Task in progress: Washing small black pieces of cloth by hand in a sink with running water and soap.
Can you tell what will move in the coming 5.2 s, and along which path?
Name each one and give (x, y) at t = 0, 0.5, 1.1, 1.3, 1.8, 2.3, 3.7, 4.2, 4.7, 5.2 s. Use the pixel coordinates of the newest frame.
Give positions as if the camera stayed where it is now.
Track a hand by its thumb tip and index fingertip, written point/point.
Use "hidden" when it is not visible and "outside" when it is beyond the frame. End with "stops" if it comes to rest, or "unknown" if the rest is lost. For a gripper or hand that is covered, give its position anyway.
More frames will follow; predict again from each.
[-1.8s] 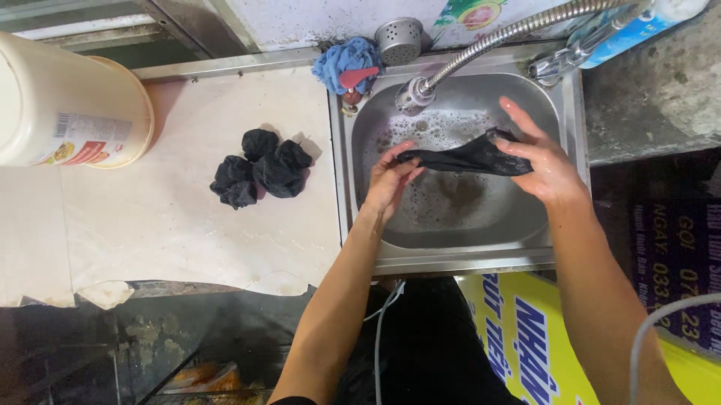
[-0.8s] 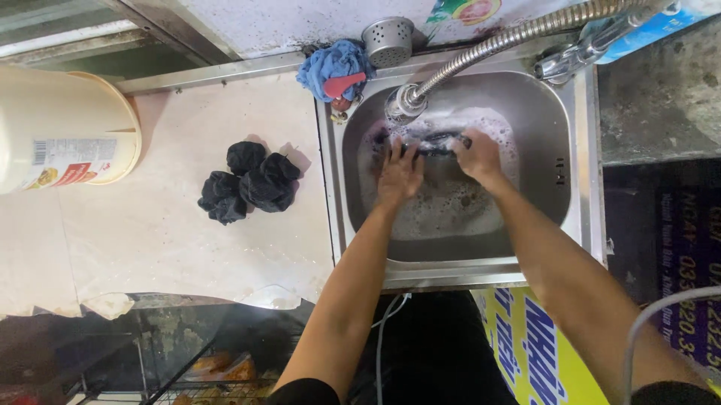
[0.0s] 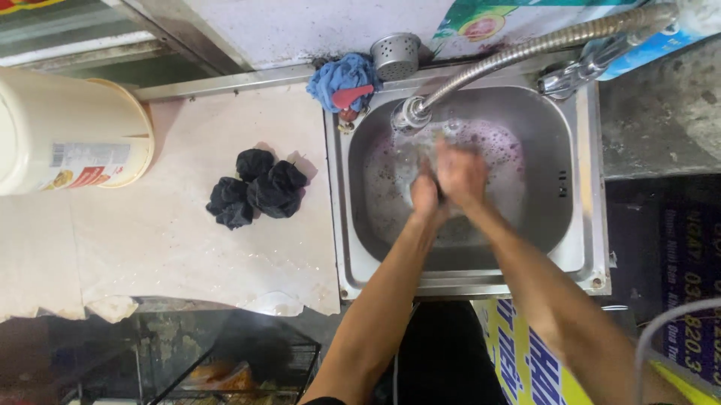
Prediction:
small black cloth: (433, 180) hidden hidden hidden hidden (450, 166) (412, 148) (394, 193) (488, 177) (391, 186)
left hand: (421, 158)/(435, 165) (422, 169)/(436, 158) (429, 164)/(445, 158) (426, 163)/(450, 154) (417, 163)/(437, 151) (417, 172)/(443, 164) (389, 188)/(388, 180) (384, 191)/(386, 194) (441, 228)/(429, 228) (402, 187)/(380, 180)
right hand: (430, 163)/(433, 168) (425, 161)/(427, 166) (430, 162)/(430, 143) (427, 170)/(428, 147) (419, 181)/(419, 157) (437, 165)/(440, 148) (444, 160)/(454, 132) (408, 228)/(394, 215) (467, 191)/(472, 183) (406, 198)/(397, 182)

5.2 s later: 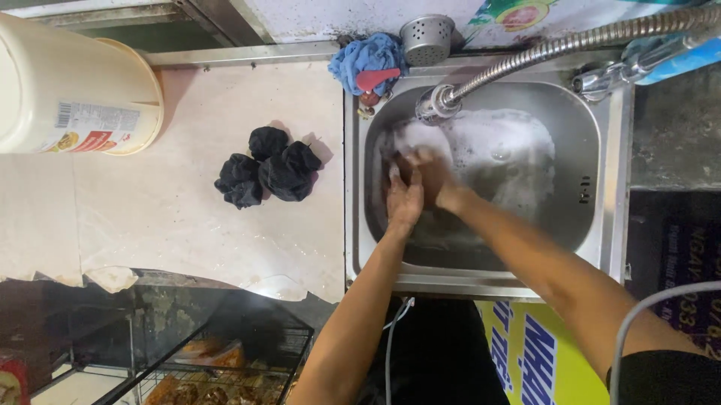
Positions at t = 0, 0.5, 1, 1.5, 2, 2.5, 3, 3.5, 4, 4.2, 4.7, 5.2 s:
small black cloth: (406, 169) (510, 206) (432, 160) (458, 154) (490, 147) (528, 139) (467, 160) (409, 181) (230, 200) (230, 204) (233, 195) (242, 192)
round metal drain stopper: hidden hidden hidden hidden hidden hidden hidden hidden hidden hidden (466, 157) (527, 33)
left hand: (417, 171)/(394, 163) (449, 196)/(433, 184) (429, 155)/(443, 157) (421, 154)/(440, 143) (415, 145)/(444, 133) (399, 167)/(416, 153) (390, 183)/(406, 165) (426, 201)/(406, 166) (281, 187)/(241, 153) (288, 200)/(226, 158) stops
right hand: (419, 183)/(411, 165) (480, 210)/(476, 199) (437, 146)/(438, 146) (433, 154)/(434, 127) (436, 152)/(435, 137) (531, 116)/(513, 129) (527, 91)/(533, 130) (425, 154)/(404, 146) (451, 186)/(450, 159) (451, 185)/(454, 154) (458, 170)/(472, 152) (542, 57)/(559, 39)

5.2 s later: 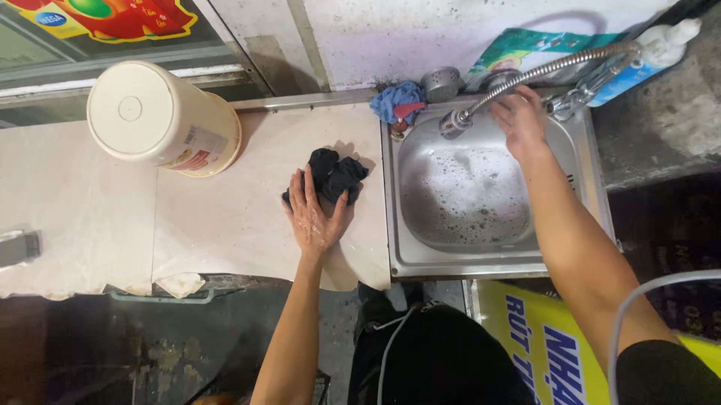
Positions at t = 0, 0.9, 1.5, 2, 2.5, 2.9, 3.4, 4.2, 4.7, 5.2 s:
flexible metal faucet with spray head: (454, 124) (454, 124) (474, 135) (472, 140) (477, 159) (459, 161) stops
chrome faucet lever: (561, 106) (571, 94) (575, 89) (569, 88) (548, 100) stops
left hand: (346, 195)/(306, 166) (405, 167)/(381, 136) (495, 132)/(480, 134) (493, 139)/(481, 134) (499, 156)/(487, 142) (426, 162)/(426, 158) (449, 154)/(456, 159) (434, 169)/(442, 172) (429, 170)/(441, 166) (418, 174)/(428, 172)
right hand: (514, 96)/(522, 87) (549, 118)/(589, 79) (539, 118)/(577, 71) (528, 108)/(544, 72) (455, 154)/(429, 162) (429, 165)/(423, 168) (458, 169)/(451, 164) (432, 150)/(423, 159) (440, 186)/(437, 182) (440, 156)/(435, 161)

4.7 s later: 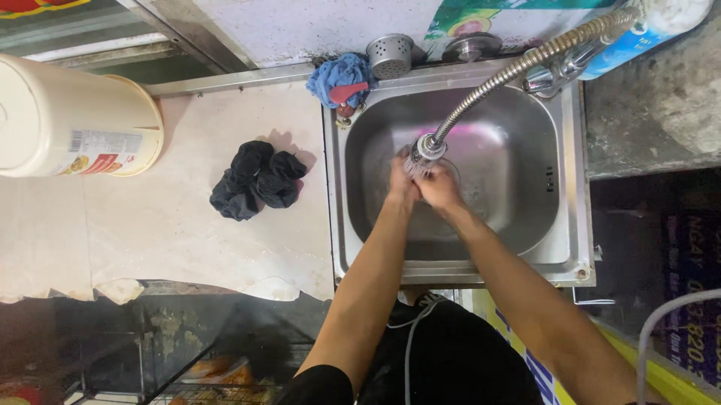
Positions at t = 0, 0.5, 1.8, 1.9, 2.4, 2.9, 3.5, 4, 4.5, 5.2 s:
flexible metal faucet with spray head: (428, 150) (428, 150) (420, 112) (449, 104) (509, 179) (418, 185) (471, 122) (454, 191) (427, 163) (427, 163)
round metal drain stopper: (471, 48) (471, 48) (471, 48) (471, 48) (471, 48) (471, 48) (471, 48) (471, 48) (471, 48) (447, 97)
left hand: (404, 147)/(418, 142) (388, 154)/(400, 154) (348, 199)/(325, 172) (350, 199)/(323, 170) (352, 195)/(325, 167) (348, 195)/(324, 168) (342, 198)/(324, 173) (306, 190)/(238, 169) (293, 182)/(255, 162) (292, 180)/(253, 160)
right hand: (411, 172)/(409, 166) (407, 140)/(402, 145) (412, 120)/(415, 109) (436, 112)/(438, 104) (499, 182)/(506, 172) (422, 188)/(414, 176) (463, 125)/(457, 120) (456, 193)/(450, 181) (453, 153)/(436, 124) (465, 106)/(466, 91)

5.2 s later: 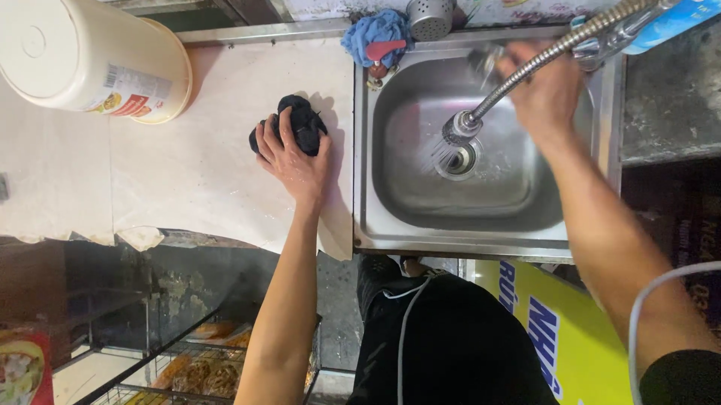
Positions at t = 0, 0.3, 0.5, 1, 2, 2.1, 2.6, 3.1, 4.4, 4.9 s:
bunch of black cloths: (291, 126) (291, 126) (290, 126) (394, 140) (422, 165) stops
round metal drain stopper: (487, 64) (453, 161) (452, 164) (459, 166) hidden hidden hidden hidden hidden hidden
left hand: (322, 135)/(286, 109) (324, 134)/(288, 108) (324, 134)/(288, 108) (406, 163)/(389, 119) (169, 239)/(174, 221) (157, 233)/(166, 215) (136, 206)/(105, 185) (125, 204)/(123, 184) (100, 209)/(123, 188) (228, 186)/(253, 167)
right hand: (504, 75)/(507, 59) (465, 149)/(467, 143) (457, 157)/(464, 144) (460, 163)/(465, 150) (430, 148)/(423, 150) (439, 160)/(433, 158) (378, 177)/(384, 161) (205, 221)/(202, 185) (265, 162)/(284, 129) (508, 159)/(490, 149)

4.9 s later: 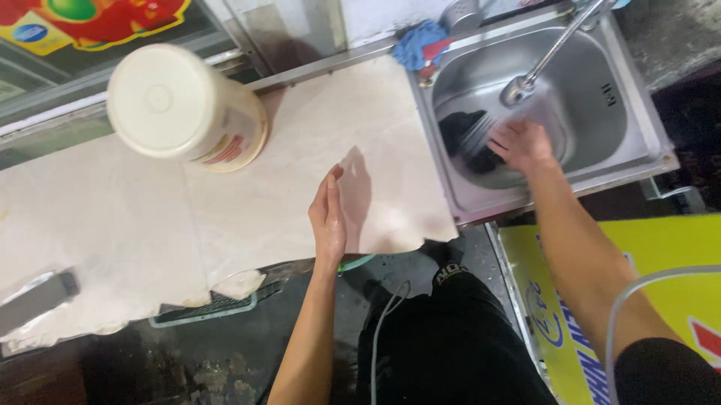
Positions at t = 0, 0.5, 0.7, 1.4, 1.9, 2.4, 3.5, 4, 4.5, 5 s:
bunch of black cloths: (470, 139) (470, 139) (470, 139) (463, 161) (459, 123) (456, 154) (464, 142) (459, 144) (486, 150) (478, 169)
left hand: (333, 181)/(338, 167) (466, 126)/(458, 121) (436, 129)/(452, 118) (439, 147)/(426, 147) (431, 141)/(425, 140) (427, 148)/(424, 148) (433, 153)/(427, 149) (436, 138)/(438, 140) (487, 119)/(482, 109) (463, 162)/(449, 156)
right hand: (523, 120)/(502, 119) (467, 102)/(461, 110) (446, 126)/(434, 123) (470, 171)/(451, 161) (453, 129)/(457, 102) (445, 149)/(436, 137) (458, 123)/(454, 102) (452, 130)/(443, 133) (483, 148)/(480, 137) (475, 156)/(469, 148)

